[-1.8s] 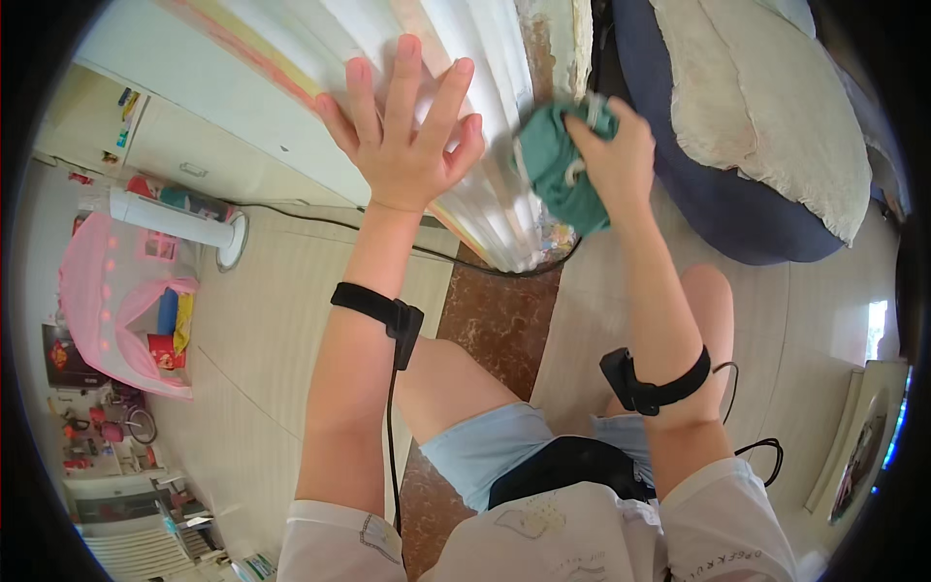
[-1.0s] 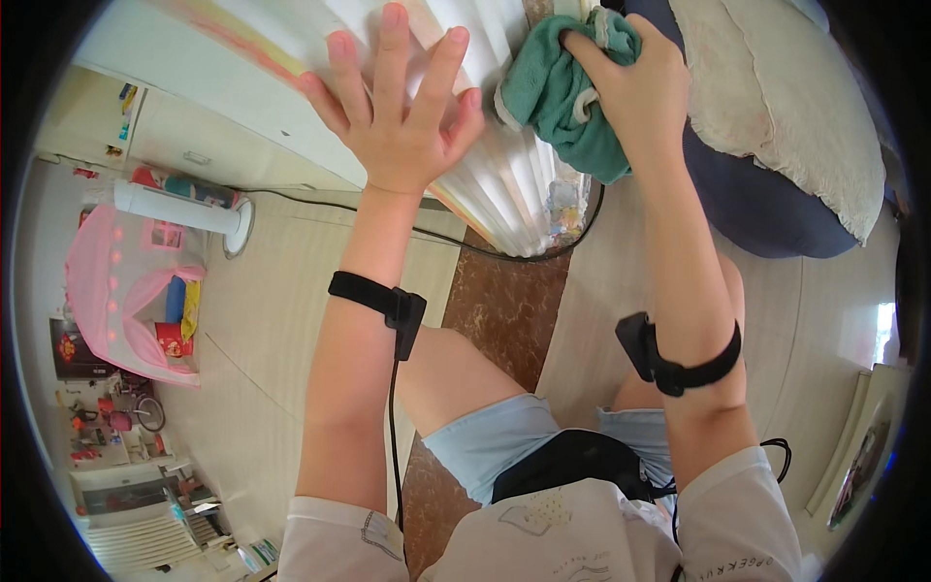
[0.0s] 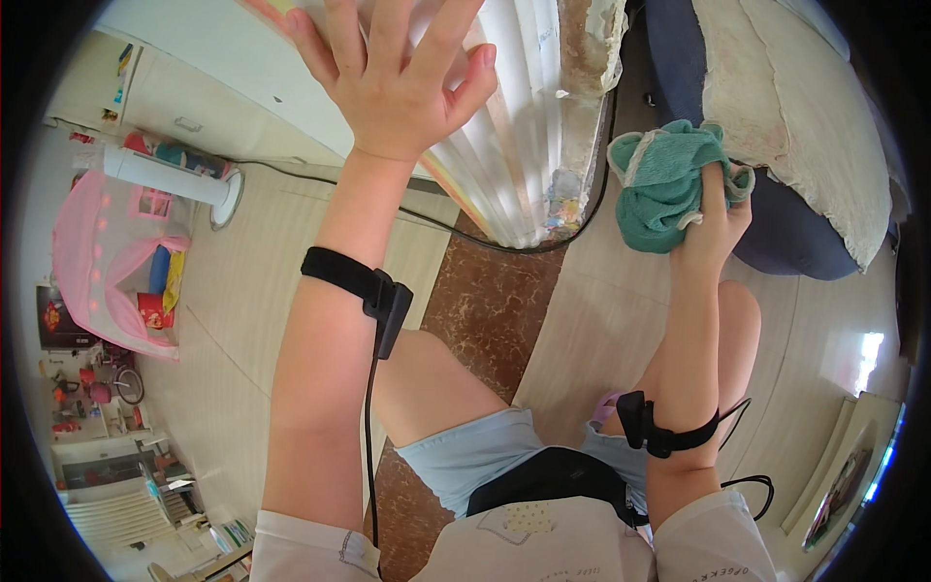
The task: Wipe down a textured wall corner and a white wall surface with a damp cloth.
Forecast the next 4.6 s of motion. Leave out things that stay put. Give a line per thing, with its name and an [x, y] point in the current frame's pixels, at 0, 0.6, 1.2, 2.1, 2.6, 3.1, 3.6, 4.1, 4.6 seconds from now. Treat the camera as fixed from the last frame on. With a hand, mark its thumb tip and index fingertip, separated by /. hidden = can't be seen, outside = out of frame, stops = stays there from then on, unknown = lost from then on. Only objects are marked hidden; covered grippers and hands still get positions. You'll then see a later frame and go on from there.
green cloth: [672, 182] [684, 216] [696, 231] [677, 215] [694, 200] [772, 38] hidden hidden [591, 73]
right hand: [708, 155]/[709, 157] [713, 199]/[701, 164] [711, 217]/[689, 198] [696, 194]/[682, 135] [663, 168]/[677, 125] unknown

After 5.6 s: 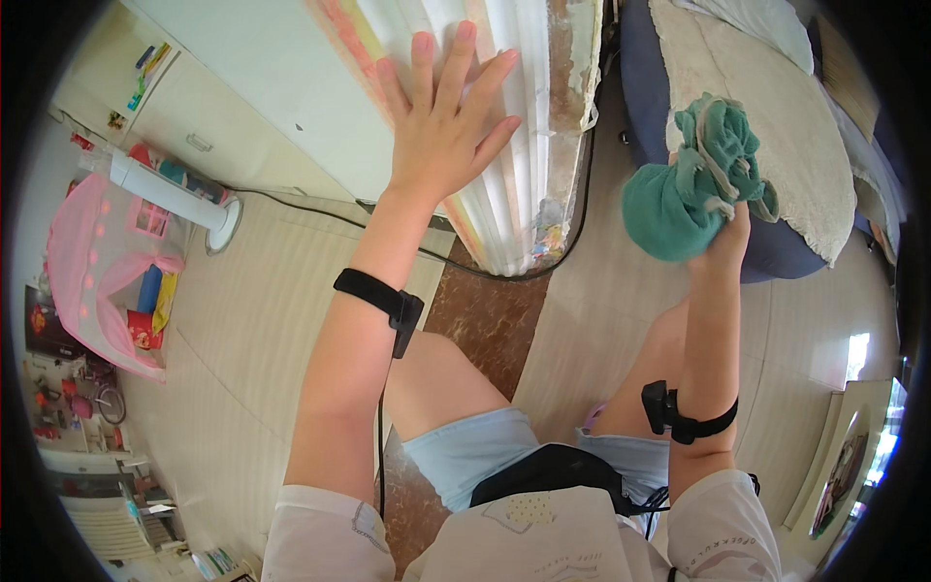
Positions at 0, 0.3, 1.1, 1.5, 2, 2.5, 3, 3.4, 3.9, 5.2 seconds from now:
green cloth: [698, 182] [739, 210] hidden [875, 434] outside [565, 579] [613, 561] [649, 543] [699, 512] [703, 458]
yellow bucket: hidden hidden [591, 571] [591, 571] [591, 571] [591, 571] [591, 571] [610, 566] [719, 518] [739, 476]
left hand: [511, 117]/[516, 59] [499, 115]/[503, 58] [816, 171]/[834, 139] [766, 263]/[788, 244] [783, 311]/[801, 302] [775, 371]/[792, 366] [771, 306]/[782, 305] [784, 235]/[797, 235] [748, 214]/[769, 196] [720, 426]/[722, 428]
right hand: [732, 176]/[706, 144] [775, 197]/[747, 152] unknown

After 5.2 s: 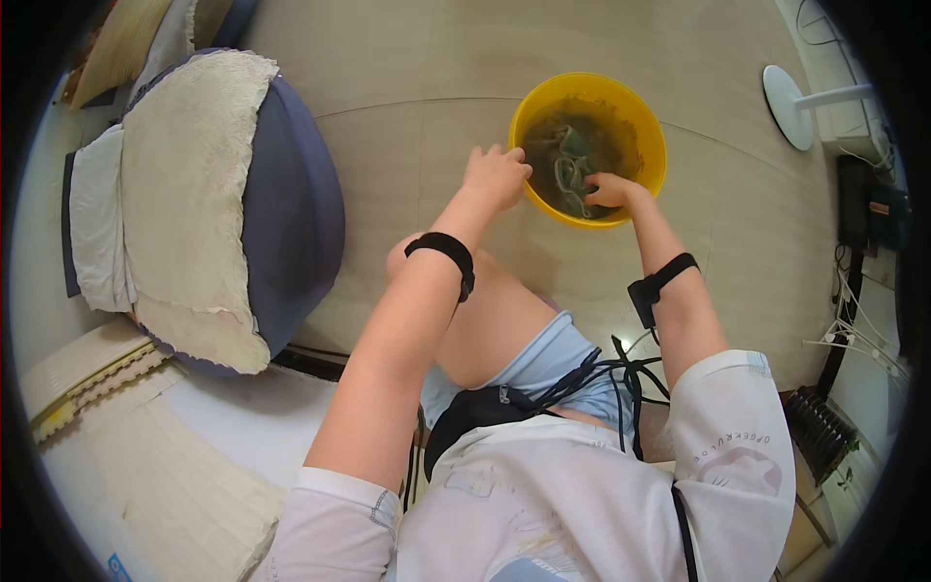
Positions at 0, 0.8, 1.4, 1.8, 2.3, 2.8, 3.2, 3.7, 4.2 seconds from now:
green cloth: [573, 160] [586, 161] [574, 181] [560, 168] [581, 151] [601, 151] [606, 153] [594, 169] [577, 155]
left hand: [517, 190]/[522, 176] [523, 189]/[524, 180] [530, 206]/[528, 189] [536, 205]/[524, 188] stops
right hand: [586, 201]/[583, 183] [579, 210]/[588, 177] [561, 179]/[570, 167] [564, 190]/[574, 164] [606, 140]/[592, 114] [618, 131]/[606, 113] [590, 177]/[576, 157] [594, 153]/[592, 144] [601, 152]/[595, 136]

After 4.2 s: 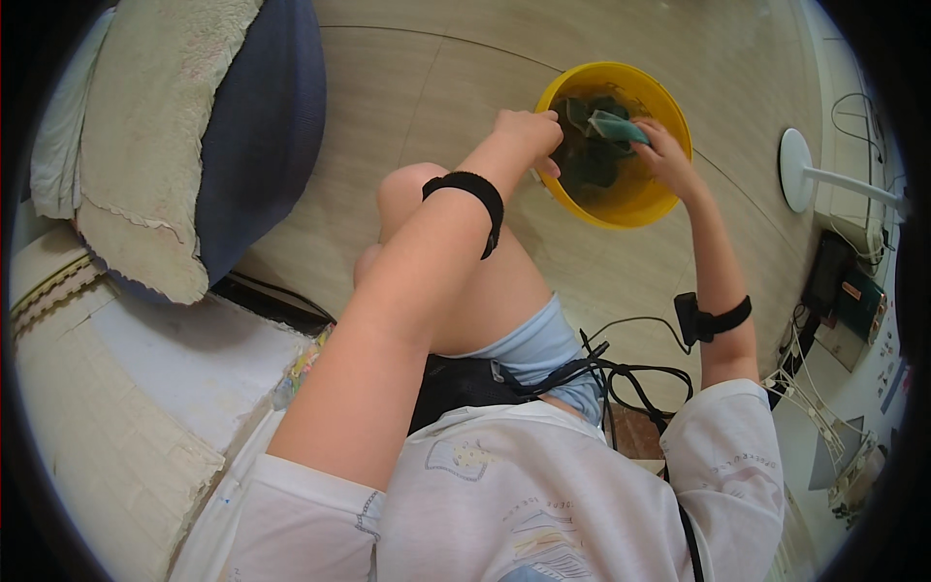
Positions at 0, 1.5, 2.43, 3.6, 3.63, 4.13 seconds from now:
green cloth: [599, 138] [603, 159] [608, 162] [718, 127] [719, 125] [629, 141]
left hand: [552, 173]/[542, 153] [550, 172]/[540, 153] [554, 176]/[545, 151] [666, 191]/[659, 81] [668, 187]/[658, 83] [624, 127]/[637, 101]
right hand: [627, 144]/[624, 126] [613, 142]/[619, 137] [607, 140]/[630, 121] [750, 128]/[756, 84] [755, 127]/[760, 82] [637, 205]/[647, 174]

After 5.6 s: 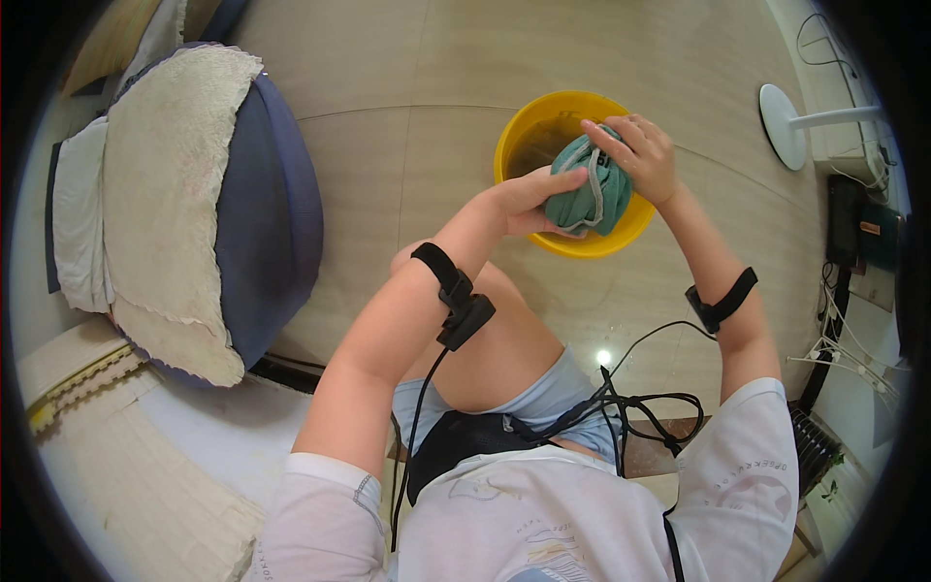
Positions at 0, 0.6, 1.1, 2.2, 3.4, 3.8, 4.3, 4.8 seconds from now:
green cloth: [589, 186] [591, 174] [604, 177] [614, 166] [607, 183] [615, 173] [610, 163] [575, 146]
left hand: [587, 163]/[603, 169] [576, 206]/[572, 154] [572, 167]/[591, 146] [581, 142]/[602, 124] [594, 134]/[616, 135] [600, 129]/[624, 129] [604, 105]/[624, 99] [537, 105]/[552, 89]
right hand: [610, 146]/[594, 120] [605, 173]/[603, 158] [591, 195]/[589, 183] [609, 178]/[612, 176] [612, 201]/[588, 191] [627, 199]/[599, 186] [595, 180]/[569, 149] [566, 158]/[567, 151]

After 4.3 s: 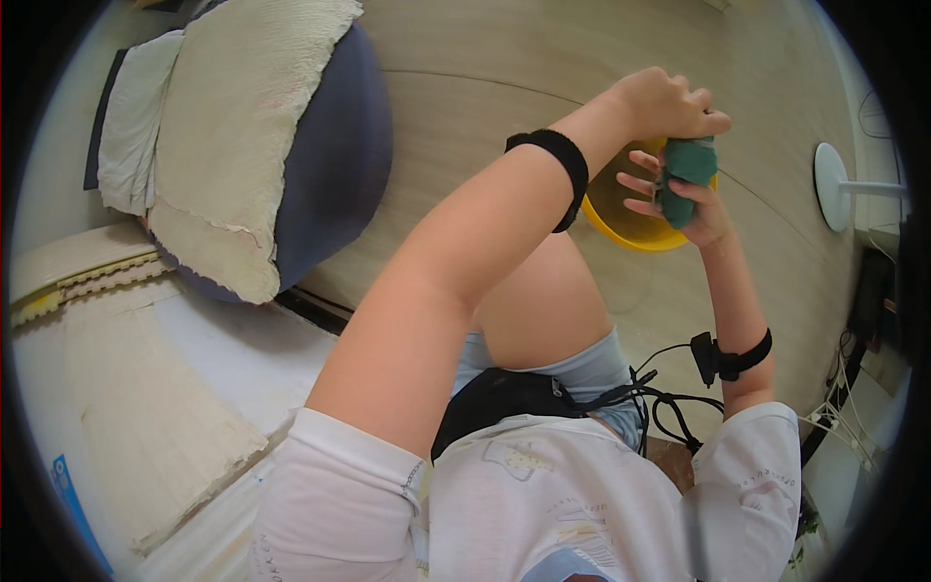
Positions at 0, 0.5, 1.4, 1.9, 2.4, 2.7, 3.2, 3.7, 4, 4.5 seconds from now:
green cloth: [688, 167] [660, 146] [543, 79] [495, 82] [464, 54] [523, 92] [691, 293] [703, 287] [705, 281] [708, 273]
left hand: [691, 117]/[708, 116] [635, 102]/[651, 91] [533, 129]/[501, 50] [493, 144]/[459, 75] [475, 97]/[440, 61] [521, 130]/[497, 82] [662, 283]/[698, 267] [682, 278]/[704, 265] [683, 274]/[704, 258] [686, 273]/[704, 250]
right hand: [675, 177]/[655, 147] [650, 154]/[650, 150] [661, 94]/[640, 58] [669, 114]/[661, 93] [744, 159]/[742, 147] [722, 190]/[722, 181] [724, 199]/[726, 189] [722, 211]/[723, 197] [718, 210]/[726, 198] [728, 212]/[733, 198]

